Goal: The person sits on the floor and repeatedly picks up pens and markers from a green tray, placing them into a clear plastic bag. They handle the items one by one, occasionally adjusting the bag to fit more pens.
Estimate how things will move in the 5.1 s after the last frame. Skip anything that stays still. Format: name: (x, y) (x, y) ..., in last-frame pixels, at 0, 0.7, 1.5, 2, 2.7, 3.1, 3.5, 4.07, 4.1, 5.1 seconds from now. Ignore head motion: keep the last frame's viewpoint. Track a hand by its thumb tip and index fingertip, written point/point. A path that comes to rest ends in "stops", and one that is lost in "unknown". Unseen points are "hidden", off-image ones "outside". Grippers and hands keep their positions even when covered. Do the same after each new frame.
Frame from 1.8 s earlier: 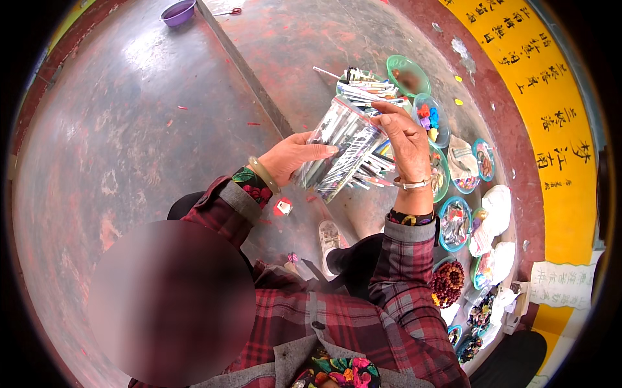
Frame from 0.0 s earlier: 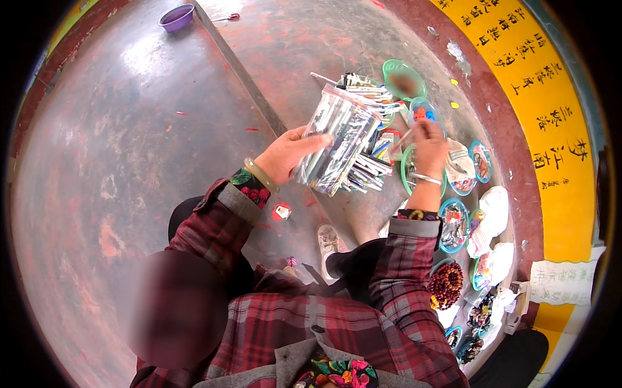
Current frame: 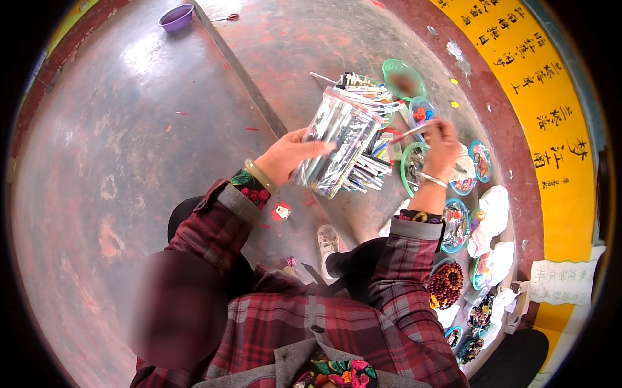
clear zip bag of pens: (336, 143) (346, 163) (344, 167) (344, 170) (340, 165) (335, 158) (333, 159) (315, 116) (314, 115) (317, 119)
white pen with red cap: (409, 133) (401, 130) (396, 130) (392, 136) (362, 141) hidden hidden hidden hidden hidden
left hand: (327, 146)/(337, 137) (339, 175)/(346, 163) (341, 178)/(346, 167) (340, 180)/(346, 170) (339, 159)/(344, 165) (328, 146)/(334, 156) (339, 158)/(341, 158) (310, 117)/(318, 111) stops
right hand: (427, 124)/(426, 122) (434, 117)/(430, 115) (427, 116)/(425, 115) (421, 121)/(421, 118) (384, 124)/(390, 118) (363, 124)/(360, 121) (354, 128)/(354, 118) (363, 147)/(362, 144) (360, 151)/(359, 149) (357, 161)/(356, 160)

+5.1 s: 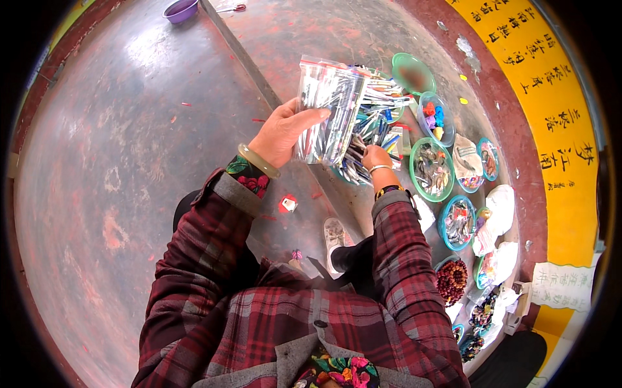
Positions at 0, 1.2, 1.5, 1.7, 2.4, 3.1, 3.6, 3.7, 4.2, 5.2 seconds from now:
clear zip bag of pens: (329, 112) (351, 156) (351, 156) (352, 158) (352, 152) (351, 154) (351, 155) (352, 157) (351, 157) (348, 153)
white pen with blue and pink end: hidden (435, 125) (422, 120) (416, 118) (369, 133) (366, 138) (370, 141) (369, 141) (370, 143) hidden
left hand: (323, 111)/(329, 105) (352, 160)/(354, 158) (352, 161)/(355, 157) (353, 163)/(356, 159) (350, 146)/(350, 151) (354, 153)/(355, 155) (353, 151)/(355, 157) (353, 152)/(354, 159) (351, 149)/(351, 159) (344, 143)/(351, 149)
right hand: (366, 155)/(365, 154) (445, 120)/(465, 107) (441, 112)/(453, 105) (432, 110)/(443, 101) (400, 110)/(387, 105) (384, 117)/(385, 121) (389, 119)/(390, 123) (390, 121)/(391, 125) (393, 123)/(393, 126) (382, 131)/(381, 126)

